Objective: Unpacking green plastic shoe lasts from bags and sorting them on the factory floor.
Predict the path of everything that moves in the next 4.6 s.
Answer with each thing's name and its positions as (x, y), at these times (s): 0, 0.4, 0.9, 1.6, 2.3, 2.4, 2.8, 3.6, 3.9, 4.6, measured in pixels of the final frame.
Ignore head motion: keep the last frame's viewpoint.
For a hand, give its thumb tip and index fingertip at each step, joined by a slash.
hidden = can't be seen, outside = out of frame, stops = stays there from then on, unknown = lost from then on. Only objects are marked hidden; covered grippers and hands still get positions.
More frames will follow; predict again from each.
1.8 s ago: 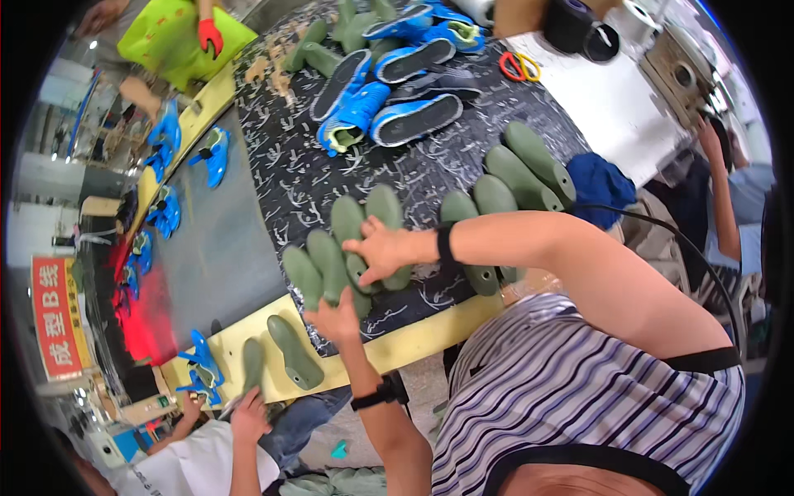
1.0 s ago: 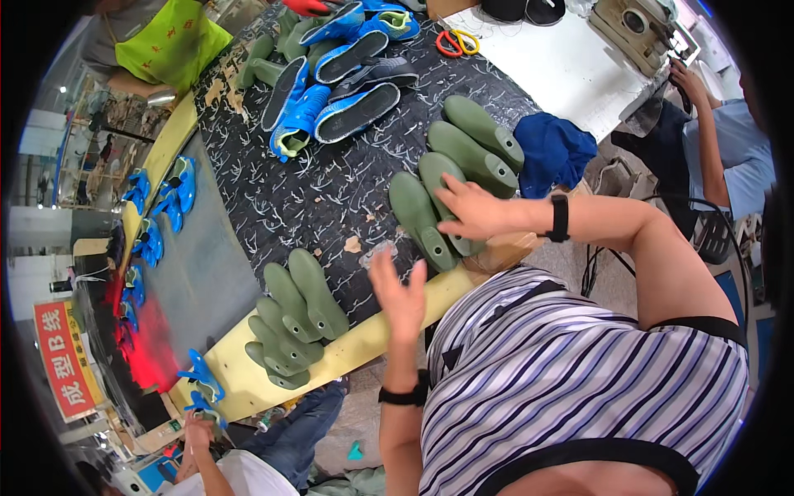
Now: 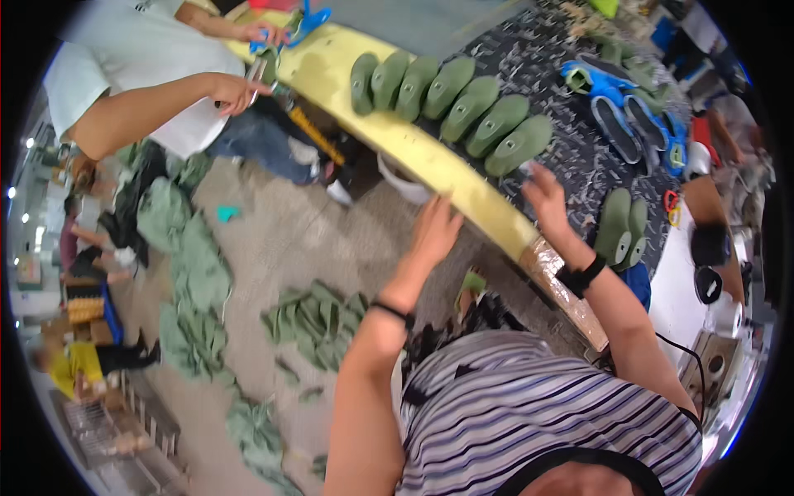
green plastic shoe last: hidden hidden (355, 429) (355, 429) (355, 429) (357, 426) (354, 418) (352, 410) (351, 413) (343, 398)
green plastic shoe last: hidden hidden (360, 438) (360, 438) (360, 438) (359, 435) (359, 431) (361, 418) (362, 420) (357, 408)
green plastic shoe last: hidden hidden (364, 445) (364, 445) (364, 445) (364, 445) (364, 445) (377, 445) (376, 445) (385, 406)
green plastic shoe last: hidden hidden (368, 452) (368, 452) (368, 452) (368, 452) (368, 452) (370, 455) (372, 456) (387, 420)
left hand: (460, 215)/(449, 190) (348, 412)/(338, 407) (386, 440)/(385, 440) (377, 371)/(376, 369) (383, 432)/(382, 437) (379, 429)/(377, 437) (374, 415)/(377, 422) (380, 447)/(385, 453) (382, 442)/(389, 449) (393, 399)/(403, 408)
right hand: (523, 184)/(524, 165) (389, 324)/(391, 318) (347, 343)/(353, 343) (352, 340)/(347, 341) (360, 352)/(354, 347) (360, 355)/(353, 350) (355, 361)/(349, 355) (376, 411)/(369, 405) (376, 414)/(369, 408) (370, 401)/(362, 395)

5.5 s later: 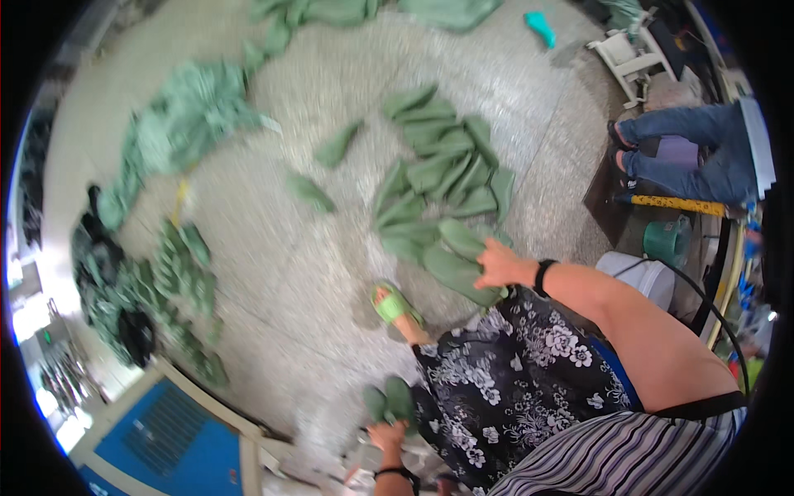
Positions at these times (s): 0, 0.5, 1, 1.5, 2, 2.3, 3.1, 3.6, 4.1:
green plastic shoe last: hidden hidden (715, 275) (715, 275) (715, 275) (715, 275) (732, 278) (749, 330) (749, 330)
green plastic shoe last: hidden hidden (714, 296) (714, 296) (714, 296) (714, 296) (735, 308) hidden hidden
green plastic shoe last: hidden hidden (710, 317) (710, 317) (710, 317) (710, 317) (726, 316) (747, 369) (747, 369)
green plastic shoe last: hidden hidden (706, 336) (706, 336) (706, 336) (706, 336) (706, 336) (711, 343) (725, 315)
green plastic shoe last: hidden hidden (698, 354) (698, 354) (698, 354) (698, 354) (698, 354) (704, 361) (716, 325)
green plastic shoe last: (466, 241) (663, 316) (676, 431) (664, 452) (667, 444) stops
green plastic shoe last: (459, 275) (639, 329) (664, 425) (665, 439) stops
green plastic shoe last: (399, 399) (384, 377) (616, 314) (680, 439) (681, 431) (689, 433) stops
green plastic shoe last: (376, 404) (356, 357) (628, 279) (688, 421) (684, 414) (692, 417) stops
left hand: (405, 420)/(381, 425) (346, 396)/(336, 390) (586, 319)/(559, 291) (669, 428)/(673, 410) (668, 421)/(674, 413) (713, 328)/(723, 312) (713, 291)/(718, 275) (694, 359)/(703, 349) (711, 311)/(720, 298)
right hand: (479, 286)/(484, 266) (627, 348)/(632, 333) (651, 432)/(640, 428) (652, 441)/(643, 446) (644, 438)/(648, 445) (641, 441)/(646, 447) (645, 441)/(649, 446) stops

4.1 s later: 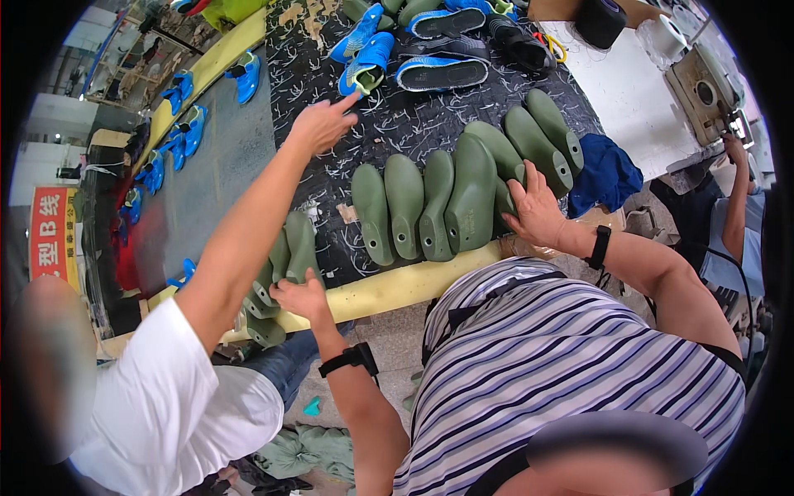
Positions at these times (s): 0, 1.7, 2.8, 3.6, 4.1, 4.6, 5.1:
green plastic shoe last: (278, 254) (255, 250) stops
green plastic shoe last: (301, 248) (271, 235) stops
green plastic shoe last: (372, 213) (332, 219) (286, 241) stops
green plastic shoe last: (404, 205) (366, 220) (311, 228) stops
green plastic shoe last: (498, 150) (498, 150) (498, 150) (498, 150) (493, 161) (314, 8) (314, 8)
green plastic shoe last: (502, 205) (502, 205) (502, 205) (502, 205) (460, 202) (408, 210) (396, 209)
green plastic shoe last: (471, 192) (471, 192) (466, 200) (365, 227) stops
green plastic shoe last: (435, 205) (435, 205) (417, 194) (333, 230) stops
left hand: (308, 270)/(286, 281) (373, 252)/(349, 253) (442, 238)/(429, 218) (495, 233)/(473, 203) (467, 239)/(456, 232) (432, 245)/(415, 224) (467, 221)/(456, 196)
right hand: (511, 215)/(514, 181) (348, 205)/(360, 189) (441, 178)/(446, 169) (484, 145)/(479, 118) (457, 144)/(458, 134) (355, 85)/(354, 93) (553, 126)/(560, 113)

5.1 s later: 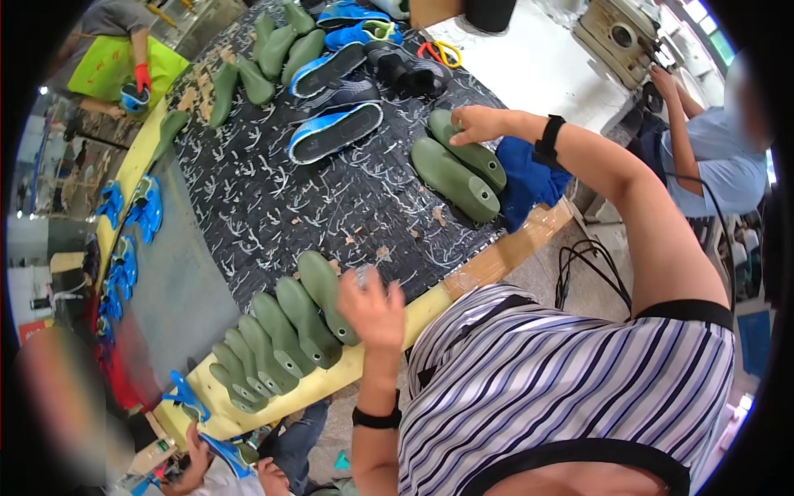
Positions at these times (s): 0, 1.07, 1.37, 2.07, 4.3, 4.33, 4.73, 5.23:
green plastic shoe last: (455, 180) (368, 255) (344, 274) (352, 283) hidden hidden hidden hidden
green plastic shoe last: (469, 149) (194, 150) hidden hidden hidden hidden hidden hidden
left hand: (395, 288)/(373, 271) (402, 289)/(379, 273) (381, 294)/(361, 282) (385, 349)/(346, 346) (544, 375)/(549, 373) (553, 368)/(559, 366) (535, 413)/(536, 410) (594, 404)/(596, 398)
right hand: (452, 144)/(456, 125) (234, 142)/(237, 148) (284, 240)/(286, 240) (455, 234)/(450, 219) (470, 325)/(460, 320) (476, 343)/(465, 338) (505, 360)/(496, 355) (589, 392)/(588, 385)

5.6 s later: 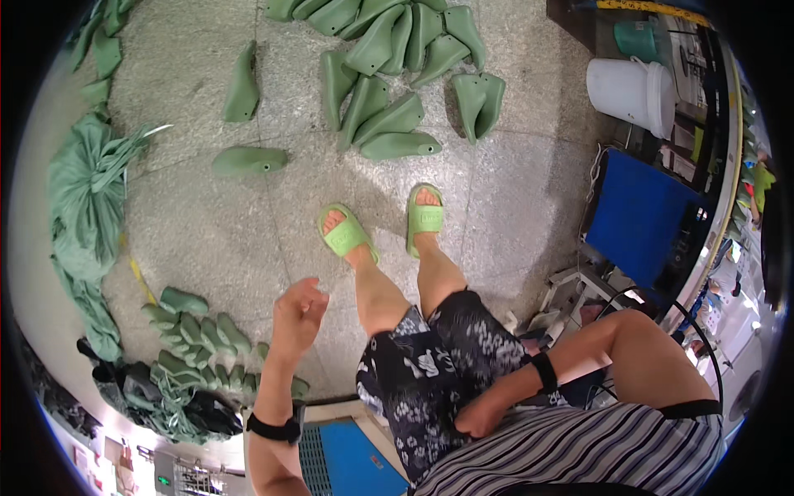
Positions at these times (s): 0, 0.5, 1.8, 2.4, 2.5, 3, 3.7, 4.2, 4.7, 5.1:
green plastic shoe last: (249, 160) (249, 160) (249, 160) (249, 160) (249, 160) (249, 160) (264, 161) (228, 203) (211, 221) (211, 221)
green plastic shoe last: (336, 87) (336, 87) (308, 79) (296, 65) (296, 65) (296, 65) (296, 65) (296, 65) (310, 48) (314, 50)
green plastic shoe last: (375, 42) (375, 42) (375, 42) (375, 42) (366, 43) (358, 50) (289, 150) (255, 189) (247, 184) (247, 184)
left hand: (324, 301)/(319, 287) (328, 176)/(325, 176) (306, 130)/(277, 108) (338, 65)/(337, 41) (356, 72)/(350, 38) (357, 82)/(341, 43) (307, 187)/(273, 177) (267, 220)/(251, 226) (253, 80)/(228, 58) outside
right hand: (479, 432)/(473, 427) (389, 130)/(387, 119) (292, 74)/(299, 71) (379, 98)/(380, 80) (378, 112)/(374, 87) (383, 120)/(375, 90) (319, 167)/(318, 167) (291, 95)/(290, 78) (307, 81)/(300, 59) (319, 83)/(315, 75)

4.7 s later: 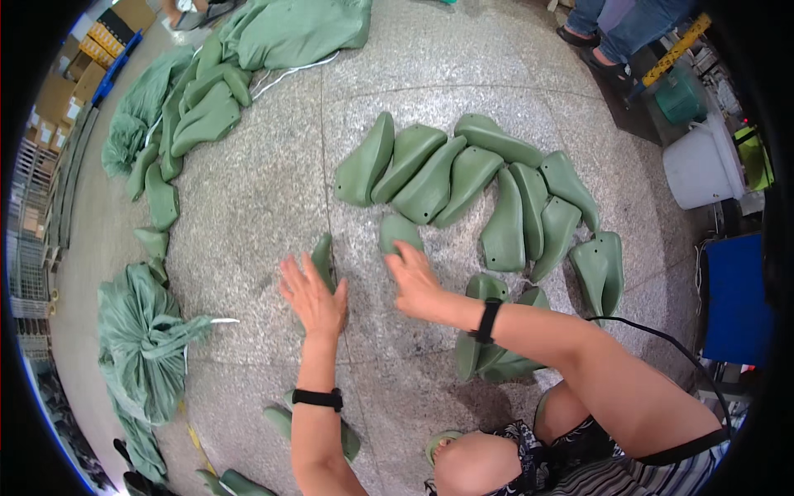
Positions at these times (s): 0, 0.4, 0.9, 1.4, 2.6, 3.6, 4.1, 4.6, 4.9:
green plastic shoe last: (321, 267) (321, 267) (321, 267) (321, 267) (365, 225) (379, 219) stops
green plastic shoe last: (402, 246) (407, 247) (415, 244) (412, 293) (418, 329) (367, 364) (363, 357) stops
green plastic shoe last: (363, 161) (363, 153) (356, 244) (396, 342) (396, 342) (349, 372) (377, 377) stops
green plastic shoe last: (479, 310) (479, 310) (479, 310) (479, 310) (475, 325) (472, 289) (473, 284) (475, 292) (448, 278)
green plastic shoe last: (493, 341) (493, 341) (493, 341) (493, 341) (493, 341) (493, 341) (530, 333) (476, 365) (435, 340)
left hand: (334, 284)/(298, 254) (373, 165)/(348, 145) (370, 246)/(339, 229) (367, 338)/(348, 321) (385, 231)/(370, 230) (372, 391)/(350, 396) (500, 364)/(500, 335) (440, 379)/(439, 363) (411, 305)/(408, 292)
right hand: (403, 288)/(391, 259) (419, 291)/(413, 281) (425, 278)/(418, 270) (406, 321)/(397, 309) (489, 332)/(471, 307) (469, 297)/(493, 278) (478, 279)/(484, 252) (501, 334)/(504, 298) (454, 318)/(450, 276)

